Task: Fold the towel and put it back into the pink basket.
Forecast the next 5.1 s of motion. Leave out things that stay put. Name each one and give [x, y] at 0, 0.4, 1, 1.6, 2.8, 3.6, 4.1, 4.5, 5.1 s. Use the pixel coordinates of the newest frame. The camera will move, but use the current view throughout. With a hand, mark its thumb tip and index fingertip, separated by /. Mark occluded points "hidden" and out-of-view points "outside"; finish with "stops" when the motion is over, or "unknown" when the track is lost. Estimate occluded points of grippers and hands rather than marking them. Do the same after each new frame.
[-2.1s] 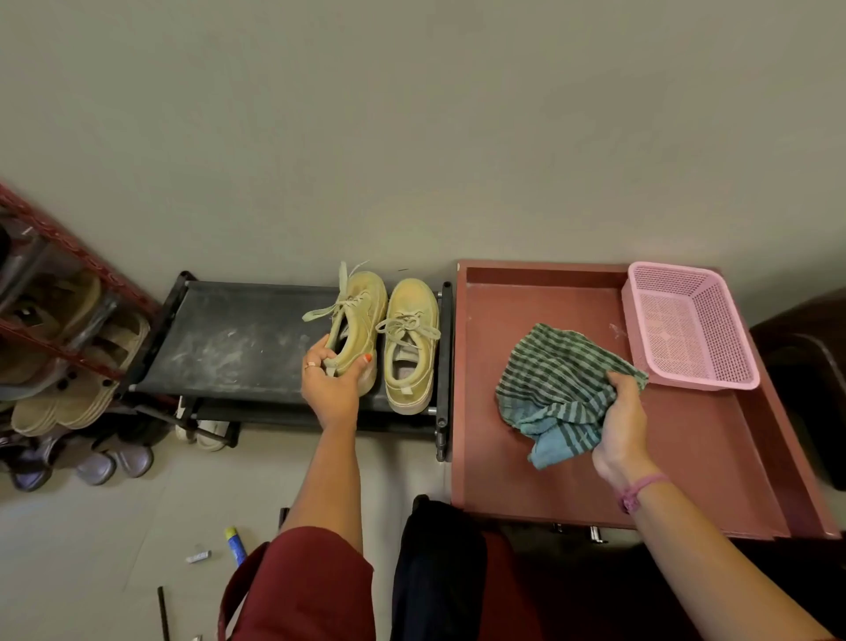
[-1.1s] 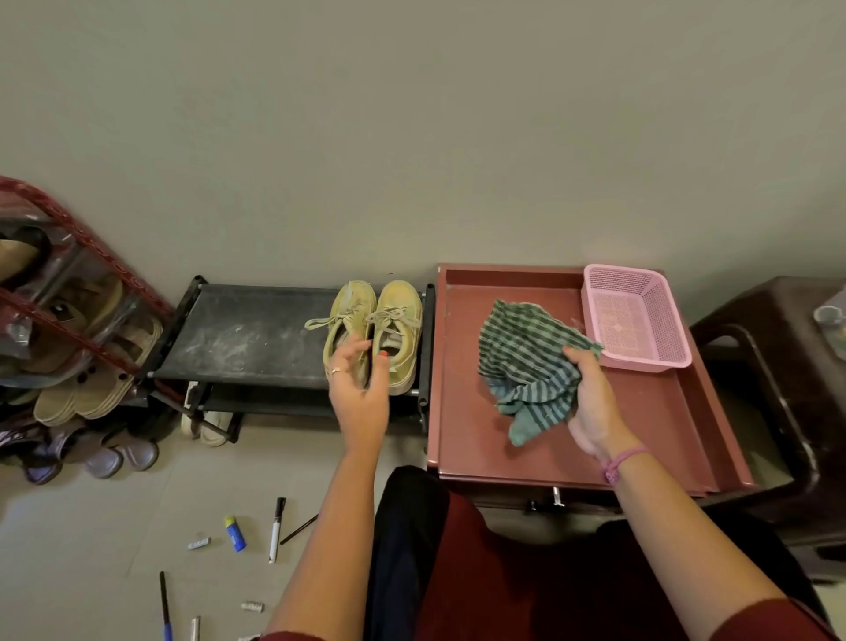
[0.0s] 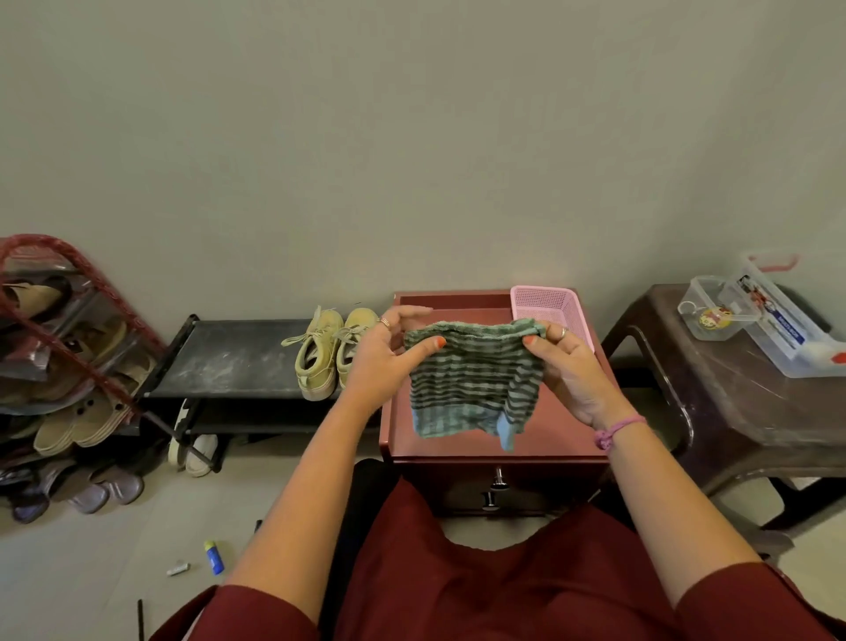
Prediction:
green checked towel: [475, 378] [479, 384] [484, 377] [485, 384] [528, 387] [566, 338] [555, 324] [543, 329] [539, 330]
left hand: [442, 341]/[430, 316] [453, 376]/[476, 344] [478, 377]/[469, 317] [505, 334]/[505, 333] [537, 430]/[524, 406] [575, 365]/[568, 350] [555, 335]/[552, 338] [548, 337]/[541, 351] [569, 343]/[558, 353]
right hand: [523, 338]/[516, 326] [537, 360]/[529, 343] [503, 363]/[506, 327] [486, 373]/[492, 327] [530, 333]/[526, 334] [576, 300]/[567, 298] [566, 296]/[553, 294] [557, 313]/[545, 304] [552, 314]/[551, 309]

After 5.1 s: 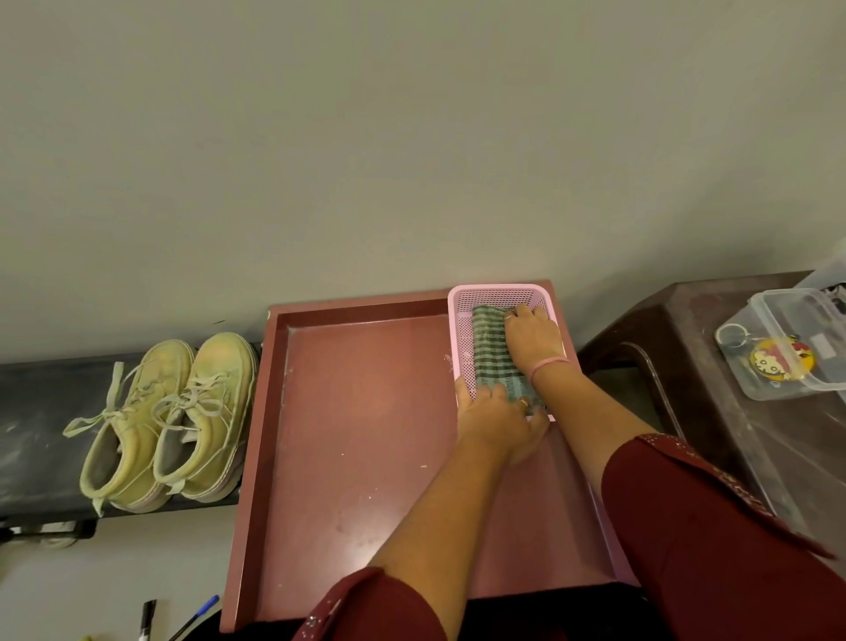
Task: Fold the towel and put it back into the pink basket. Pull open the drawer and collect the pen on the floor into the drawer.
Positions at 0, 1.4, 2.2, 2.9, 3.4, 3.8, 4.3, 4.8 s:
reddish-brown drawer: [441, 564] [441, 564] [437, 586] [447, 635] outside outside outside [539, 467]
left hand: [537, 401]/[521, 401] [358, 637]/[368, 627] outside outside outside outside outside outside
right hand: [514, 328]/[512, 314] outside/[494, 620] outside/[424, 633] outside outside outside outside outside

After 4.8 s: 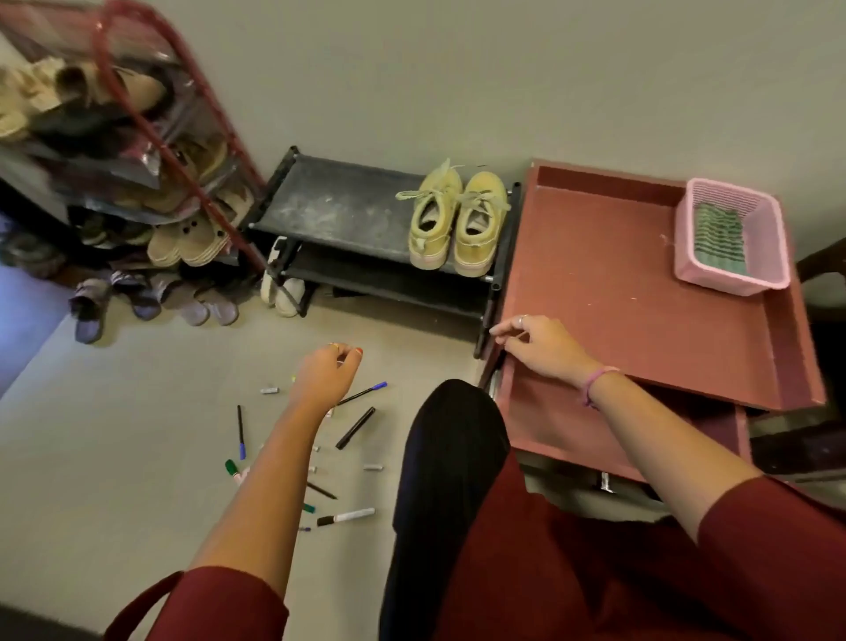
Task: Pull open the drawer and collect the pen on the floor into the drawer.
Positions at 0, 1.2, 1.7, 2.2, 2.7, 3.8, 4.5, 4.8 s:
black marker: [356, 427] [356, 427] [346, 436] [335, 403] [348, 410] [364, 373] [328, 377] [317, 391]
white marker with black cap and red band: [346, 517] [346, 517] [346, 517] [346, 517] [327, 535] [300, 426] [307, 407] [294, 411]
white marker with black cap: [307, 405] [307, 405] [307, 405] [307, 405] [307, 405] [300, 410] [320, 389] [313, 403]
left hand: [355, 348]/[358, 359] [321, 458]/[316, 451] [338, 439]/[329, 445] [299, 439]/[292, 440] [335, 528]/[338, 532] [307, 427]/[309, 434] [303, 410]/[309, 407] [295, 412]/[294, 408]
right hand: [510, 339]/[490, 333] [341, 380]/[326, 388] [349, 385]/[334, 393] [331, 391]/[335, 391] [338, 406]/[343, 404] [346, 377]/[344, 378] [291, 381]/[303, 389] [276, 398]/[292, 405]

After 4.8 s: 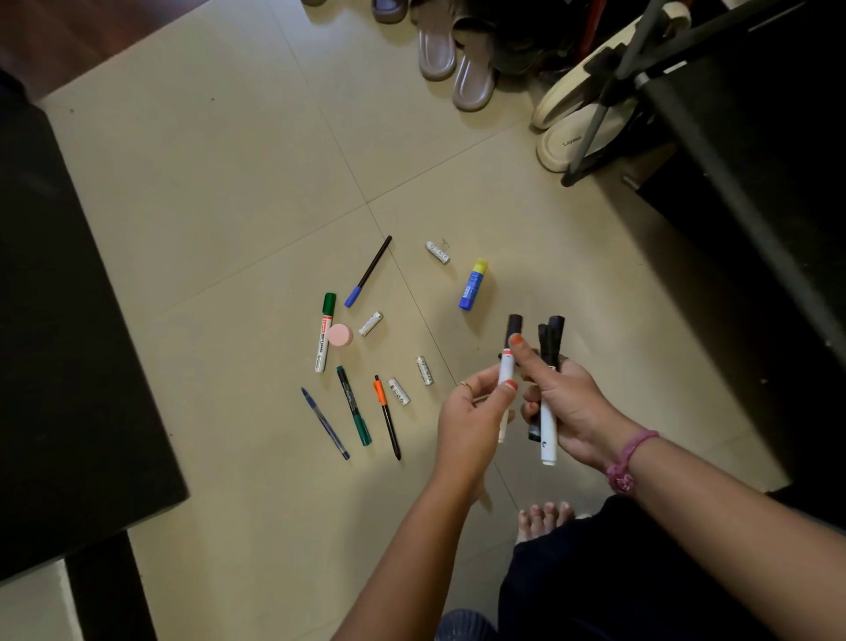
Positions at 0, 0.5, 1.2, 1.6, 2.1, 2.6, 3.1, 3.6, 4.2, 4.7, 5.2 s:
black marker: [553, 349] [559, 349] [530, 351] [555, 337] outside hidden hidden hidden outside outside outside
white marker with black cap and red band: [508, 367] [539, 389] [518, 392] [537, 381] [780, 447] hidden hidden hidden outside outside outside
white marker with black cap: [547, 397] [544, 388] [518, 384] [570, 388] hidden hidden hidden hidden hidden hidden outside
white marker with green cap: [325, 333] [325, 333] [300, 342] [353, 352] [531, 415] hidden hidden hidden outside outside outside
left hand: [510, 383]/[514, 369] [361, 362]/[349, 353] [318, 363]/[320, 366] [376, 392]/[377, 386] [587, 470]/[555, 379] unknown
right hand: [510, 335]/[518, 364] [516, 343]/[542, 363] [493, 358]/[516, 372] [509, 340]/[542, 361] [720, 332]/[752, 380] unknown

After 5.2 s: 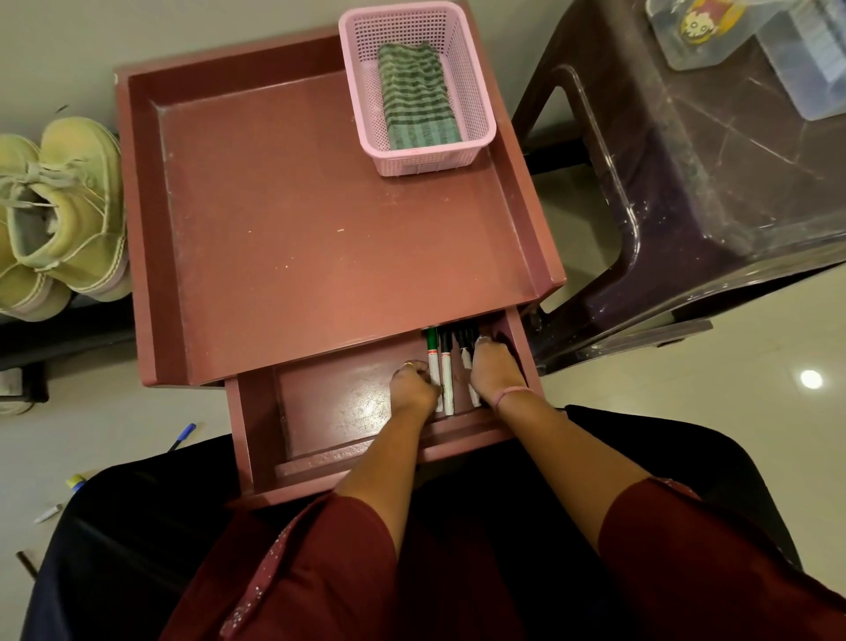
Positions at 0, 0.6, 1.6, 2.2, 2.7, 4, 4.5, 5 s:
black marker: [473, 346] [492, 373] [492, 373] hidden hidden hidden hidden hidden
white marker with black cap and red band: [447, 374] [461, 373] [482, 375] hidden hidden hidden hidden hidden
white marker with green cap: [435, 370] [450, 373] [473, 374] hidden hidden hidden hidden hidden
black pen with blue cap: [180, 439] [180, 439] [180, 439] [180, 439] [180, 439] [180, 439] [203, 453] [165, 474]
orange and black pen: [154, 599] [154, 599] [154, 599] [154, 599] hidden [156, 585] [163, 591] [115, 547]
left hand: [437, 390]/[426, 373] [436, 391]/[448, 377] [454, 395]/[453, 383] [339, 416]/[336, 423] [4, 513]/[20, 491] [168, 567]/[169, 578] [161, 585]/[161, 583] [115, 548]/[112, 544]
right hand: [481, 362]/[477, 360] [532, 337]/[523, 348] [527, 366]/[525, 362] [429, 384]/[427, 387] [98, 450]/[89, 448] [195, 451]/[192, 440] [195, 443]/[202, 447] [149, 499]/[148, 504]

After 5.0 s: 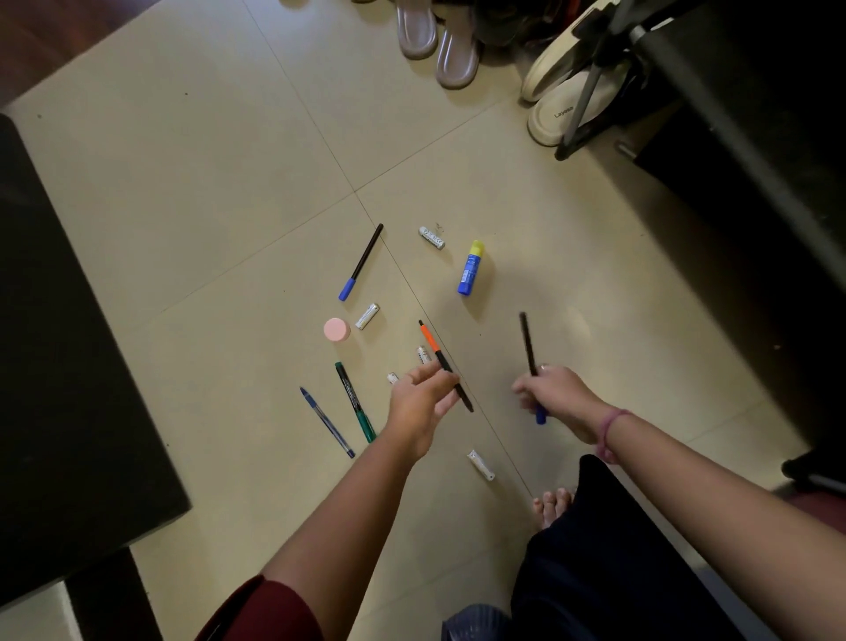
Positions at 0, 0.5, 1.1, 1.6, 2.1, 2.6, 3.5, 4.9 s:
black pen with blue cap: [533, 367] [513, 345] [555, 357] [548, 373] [512, 336] [510, 335] [547, 358] hidden
orange and black pen: [446, 366] [476, 347] [515, 354] [512, 374] [498, 334] [496, 304] [537, 326] hidden
dark green pen: [356, 402] [356, 402] [355, 399] [335, 400] [463, 335] [486, 337] [524, 363] hidden
blue ballpoint pen: [328, 422] [328, 422] [335, 408] [329, 404] [455, 329] [477, 319] [517, 342] hidden
left hand: [455, 380]/[452, 365] [391, 365]/[378, 367] [370, 416]/[349, 424] [353, 413]/[358, 428] [474, 341]/[483, 364] [418, 302]/[423, 342] [355, 298]/[361, 309] unknown
right hand: [518, 385]/[514, 391] [491, 348]/[478, 353] [527, 358]/[517, 360] [519, 371]/[503, 376] [480, 317]/[483, 333] [474, 292]/[471, 315] [516, 318]/[511, 338] unknown

